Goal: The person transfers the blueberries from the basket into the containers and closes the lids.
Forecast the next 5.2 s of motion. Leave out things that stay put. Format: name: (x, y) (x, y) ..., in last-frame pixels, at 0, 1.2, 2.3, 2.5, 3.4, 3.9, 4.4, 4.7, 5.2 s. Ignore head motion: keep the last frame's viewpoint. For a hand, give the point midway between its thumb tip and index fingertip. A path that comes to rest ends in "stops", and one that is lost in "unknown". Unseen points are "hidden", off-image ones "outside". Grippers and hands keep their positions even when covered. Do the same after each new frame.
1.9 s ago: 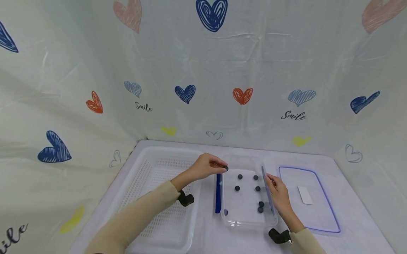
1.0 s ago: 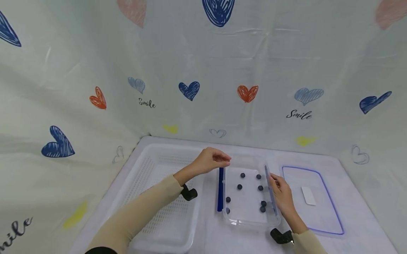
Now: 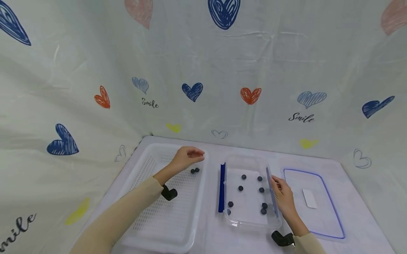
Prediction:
blueberry: (193, 171) (193, 171) (193, 170) (193, 170) (192, 171) (187, 163) (190, 157) (196, 154) (213, 151)
left hand: (201, 157) (189, 167) (192, 172) (192, 173) (190, 172) (185, 163) (187, 157) (194, 155) (211, 151)

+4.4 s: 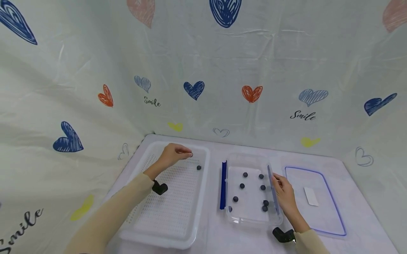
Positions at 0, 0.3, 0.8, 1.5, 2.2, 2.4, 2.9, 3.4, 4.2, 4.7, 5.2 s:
blueberry: (191, 155) (198, 152) (215, 149) (230, 154) (236, 158) (237, 158) (262, 181) stops
left hand: (189, 155) (195, 153) (213, 149) (230, 154) (235, 158) (236, 158) (232, 156) (216, 150) (198, 163) (198, 168) (199, 169)

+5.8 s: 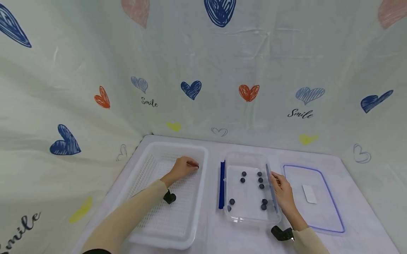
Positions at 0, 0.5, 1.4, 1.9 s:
blueberry: (197, 167) (195, 157) (217, 152) (234, 156)
left hand: (196, 168) (193, 158) (215, 153) (232, 157)

